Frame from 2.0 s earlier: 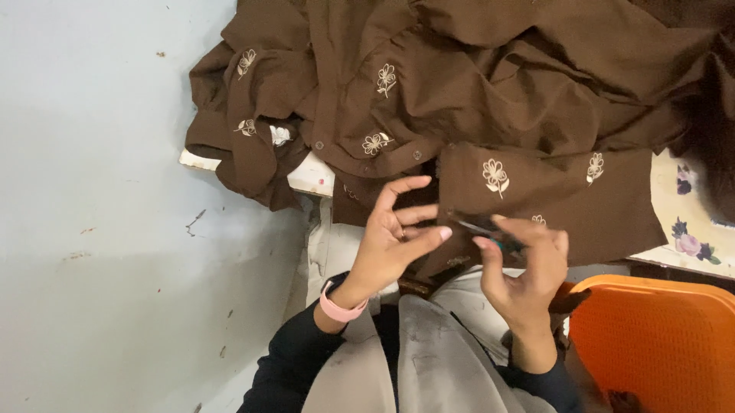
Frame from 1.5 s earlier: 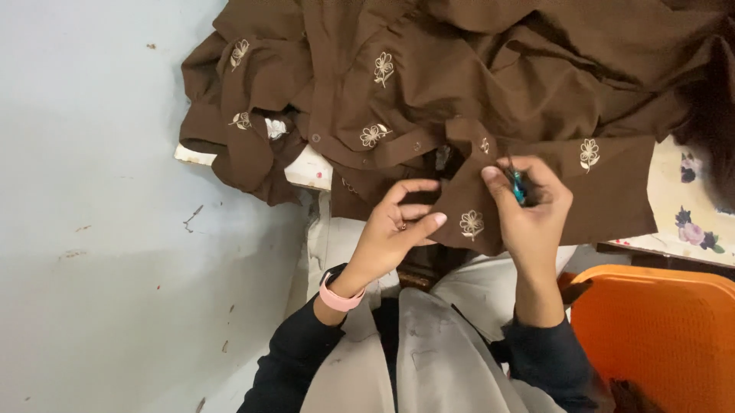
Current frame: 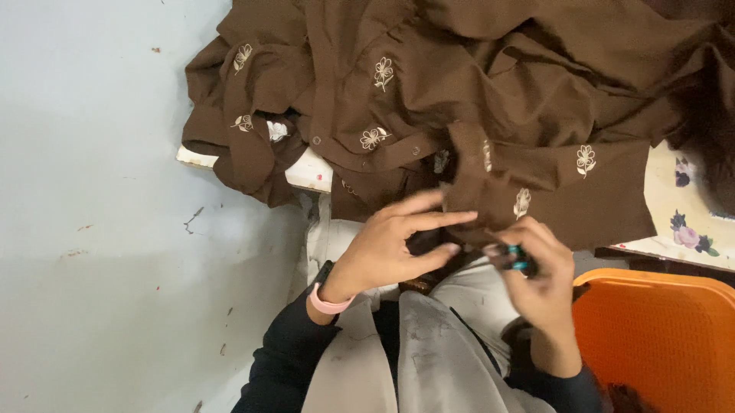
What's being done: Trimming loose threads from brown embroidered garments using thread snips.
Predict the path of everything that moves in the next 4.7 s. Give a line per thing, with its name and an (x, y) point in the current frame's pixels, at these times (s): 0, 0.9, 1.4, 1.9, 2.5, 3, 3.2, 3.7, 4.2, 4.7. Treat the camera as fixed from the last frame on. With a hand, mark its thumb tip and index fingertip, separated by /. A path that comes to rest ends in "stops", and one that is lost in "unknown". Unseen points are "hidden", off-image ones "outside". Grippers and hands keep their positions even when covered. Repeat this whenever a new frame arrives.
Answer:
teal thread snips: (513, 257) (588, 284) (670, 301) (628, 215) (591, 140) (595, 156) (572, 175) (515, 199) (541, 194) (658, 216)
brown embroidered shirt: (488, 117) (497, 111) (499, 113) (503, 103) (476, 98) (472, 99) (469, 100) (465, 97) (466, 97) (486, 105)
left hand: (455, 252)/(472, 212) (461, 227)/(470, 219) (485, 254)/(457, 240) (366, 129)/(368, 121) (451, 135)/(442, 123) (497, 203)/(496, 196) (479, 206)/(486, 205) (497, 207)/(498, 204) (452, 159)/(453, 125) (472, 223)/(448, 200)
right hand: (486, 248)/(488, 249) (559, 244)/(553, 261) (633, 266)/(632, 267) outside (556, 120)/(562, 126) (558, 142)/(557, 151) (535, 152)/(558, 141) (505, 191)/(531, 201) (509, 185)/(533, 170) (621, 185)/(640, 193)

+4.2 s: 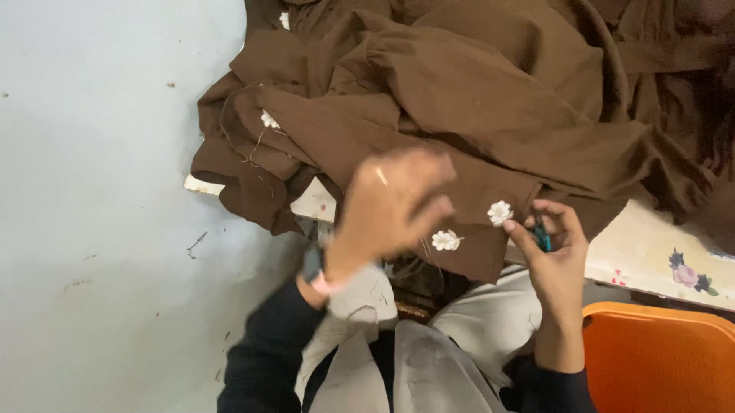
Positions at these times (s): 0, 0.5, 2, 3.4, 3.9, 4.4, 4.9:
teal thread snips: (540, 233) (654, 259) (506, 273) (623, 256) outside (596, 202) (468, 203)
brown embroidered shirt: (465, 138) (485, 149) (479, 180) (484, 185) (484, 181) (477, 176) (474, 165)
left hand: (453, 203)/(454, 168) (473, 265)/(450, 241) (485, 288)/(455, 265) (423, 237)/(409, 229) (337, 167)/(335, 183) (373, 141)/(352, 146) (371, 149)/(354, 146)
right hand: (508, 223)/(531, 209) (617, 227)/(636, 236) (521, 265)/(514, 262) (588, 241)/(595, 247) (724, 219)/(720, 227) (570, 199)/(602, 192) (474, 206)/(479, 206)

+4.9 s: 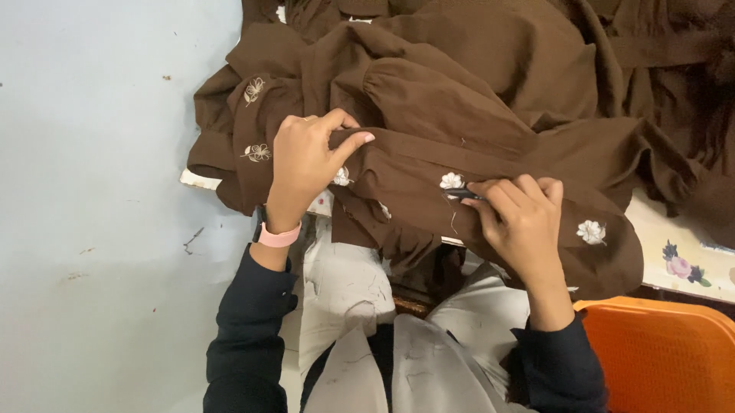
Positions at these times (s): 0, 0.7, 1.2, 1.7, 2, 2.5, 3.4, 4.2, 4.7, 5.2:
teal thread snips: (465, 194) (491, 183) (512, 249) (510, 241) (503, 239) (490, 245) (528, 256) (633, 264) (548, 234) (515, 238)
left hand: (368, 139)/(350, 137) (425, 173)/(391, 149) (461, 231)/(441, 200) (449, 234)/(448, 190) (459, 246)/(459, 200) (469, 258)/(461, 228) (459, 251)/(424, 252) (420, 214)/(366, 190) (438, 222)/(387, 231) (438, 242)/(442, 240)
right hand: (471, 197)/(476, 196) (476, 186)/(496, 177) (480, 227)/(498, 207) (491, 253)/(515, 232) (507, 241)/(515, 230) (495, 253)/(507, 239) (513, 256)/(526, 249) (596, 247)/(602, 257) (531, 235)/(553, 218) (496, 234)/(511, 227)

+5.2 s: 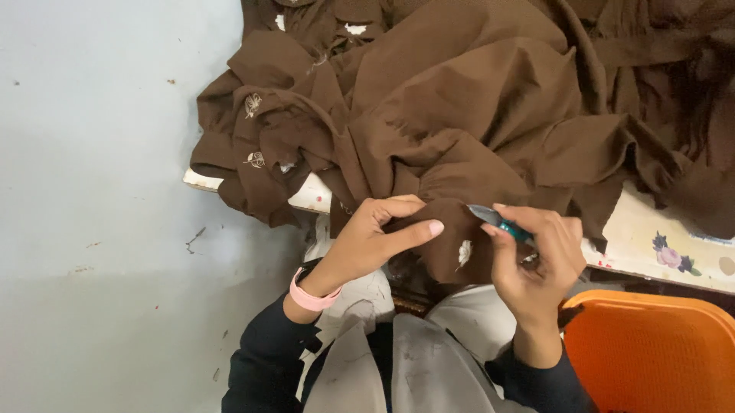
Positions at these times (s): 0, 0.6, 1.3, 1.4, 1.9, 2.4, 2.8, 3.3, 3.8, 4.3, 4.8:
teal thread snips: (502, 224) (487, 241) (472, 248) (469, 252) (470, 255) (508, 243) (651, 231) outside (543, 174) (465, 227) (494, 272)
brown embroidered shirt: (471, 149) (467, 151) (463, 152) (463, 152) (467, 151) (473, 149) (479, 155) (480, 160) (459, 153) (445, 152) (441, 153)
left hand: (430, 230)/(434, 229) (395, 189)/(409, 196) (397, 180)/(407, 187) (398, 182)/(411, 189) (404, 182)/(414, 190) (466, 242)/(483, 222) (403, 182)/(410, 174) (321, 183)/(326, 184) (350, 112)/(355, 73) (430, 232)/(429, 168) (449, 230)/(451, 219)
right hand: (484, 220)/(498, 214) (471, 243)/(483, 230) (469, 249)/(477, 240) (471, 254)/(475, 245) (475, 254)/(477, 248) (476, 234)/(476, 230) (600, 205)/(608, 228) (702, 193)/(725, 194) (534, 178)/(558, 163) (442, 233)/(442, 217) (448, 253)/(454, 246)

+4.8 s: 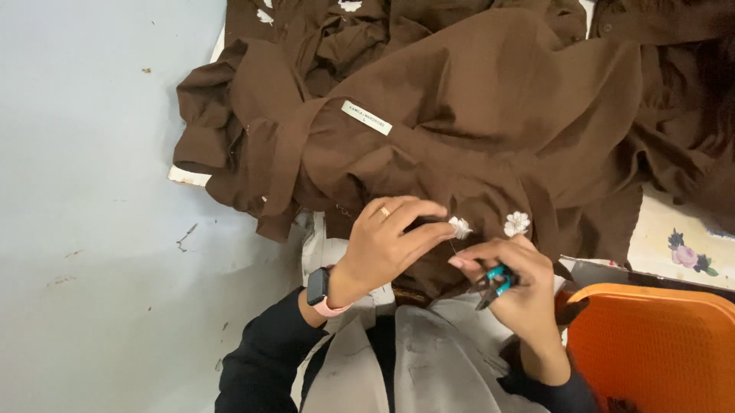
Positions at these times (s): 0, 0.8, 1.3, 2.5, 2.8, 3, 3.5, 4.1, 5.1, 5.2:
teal thread snips: (497, 283) (494, 230) (575, 210) (682, 245) (616, 247) (512, 270) (573, 264) (686, 78) (715, 244) (718, 260)
brown embroidered shirt: (442, 149) (439, 151) (452, 153) (473, 163) (466, 170) (473, 171) (468, 178) (480, 156) (522, 146) (506, 155)
left hand: (449, 236)/(452, 225) (449, 298)/(433, 293) (381, 134)/(369, 80) (494, 244)/(470, 189) (491, 243)/(478, 216) (486, 254)/(464, 224) (413, 183)/(417, 200) (340, 57)/(346, 46) (394, 19)/(363, 9) (378, 71)/(382, 61)
right hand: (449, 261)/(455, 254) (472, 218)/(501, 232) (548, 188)/(558, 189) (641, 209)/(642, 219) (586, 226)/(608, 207) (505, 237)/(494, 234) (634, 238)/(589, 223) (729, 71)/(724, 42) unknown

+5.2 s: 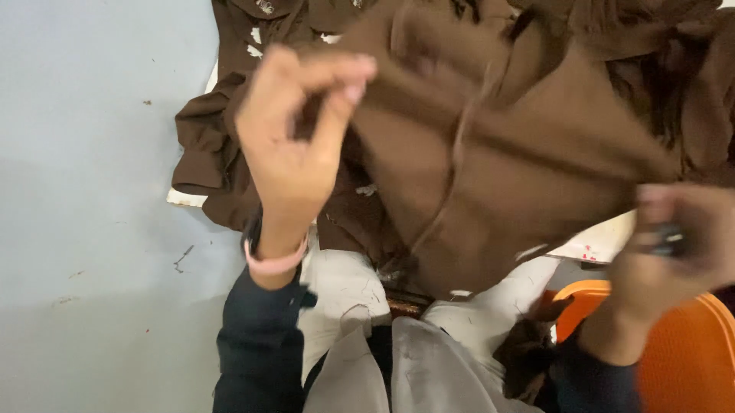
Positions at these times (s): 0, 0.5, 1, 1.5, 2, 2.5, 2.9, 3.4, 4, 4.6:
teal thread snips: (666, 239) (533, 263) (511, 275) (421, 223) (467, 248) (615, 272) (554, 150) (512, 151) (366, 172) (379, 175)
brown embroidered shirt: (471, 155) (421, 170) (425, 172) (420, 171) (419, 166) (437, 184) (433, 191) (430, 183) (418, 178) (419, 178)
left hand: (353, 87)/(356, 79) (375, 237)/(363, 228) (424, 218)/(410, 222) (403, 202)/(411, 205) (422, 318)/(433, 303) (330, 267)/(329, 247) (296, 128)/(262, 100) (340, 174)/(335, 170) (323, 180)/(317, 186) (355, 196)/(344, 173)
right hand: (652, 193)/(647, 199) (508, 248)/(519, 252) (483, 282)/(505, 268) (404, 217)/(446, 237) (431, 251)/(451, 228) (607, 271)/(604, 254) (530, 140)/(530, 121) (512, 153)/(508, 113) (373, 179)/(381, 165) (381, 184)/(390, 167)

